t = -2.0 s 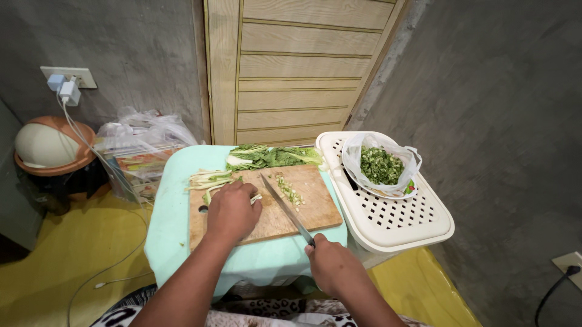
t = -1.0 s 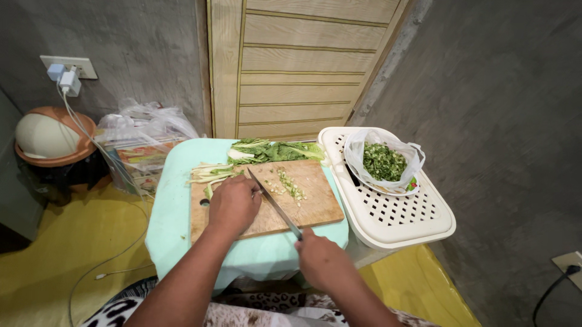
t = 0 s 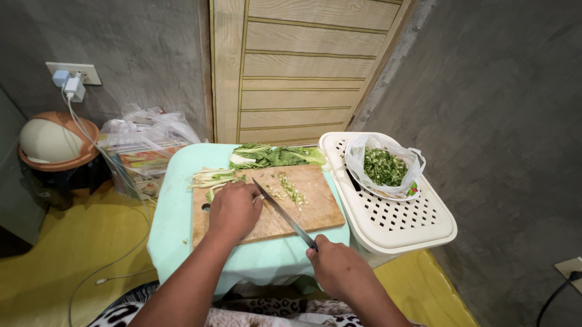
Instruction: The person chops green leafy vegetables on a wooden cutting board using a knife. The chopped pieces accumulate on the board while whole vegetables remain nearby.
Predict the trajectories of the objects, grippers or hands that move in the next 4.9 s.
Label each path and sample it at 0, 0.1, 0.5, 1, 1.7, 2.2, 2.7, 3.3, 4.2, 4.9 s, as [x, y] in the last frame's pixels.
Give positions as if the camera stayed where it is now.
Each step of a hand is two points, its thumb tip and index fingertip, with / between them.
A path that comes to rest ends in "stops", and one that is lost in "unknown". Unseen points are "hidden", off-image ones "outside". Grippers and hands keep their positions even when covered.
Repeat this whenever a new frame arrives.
kitchen knife with dark handle: [287, 217] [287, 217] [286, 216] [277, 210] [287, 215] [286, 215] [285, 216] [289, 213] [284, 215] [274, 209]
right hand: [311, 249]/[321, 255] [311, 249]/[321, 254] [311, 250]/[320, 254] [299, 242]/[308, 245] [310, 247]/[320, 252] [311, 247]/[321, 254] [312, 250]/[321, 254] [313, 247]/[323, 250] [310, 248]/[321, 254] [295, 241]/[305, 245]

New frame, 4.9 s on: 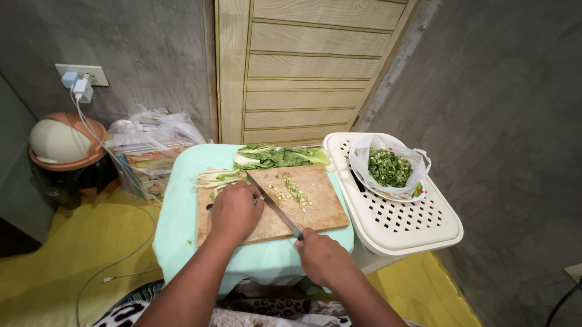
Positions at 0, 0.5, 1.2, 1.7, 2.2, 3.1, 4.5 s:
kitchen knife with dark handle: [277, 210] [297, 215] [291, 219] [285, 217] [294, 217] stops
right hand: [299, 242]/[308, 246] [317, 247]/[327, 255] [315, 253]/[325, 260] [307, 253]/[316, 258] [315, 250]/[325, 255] stops

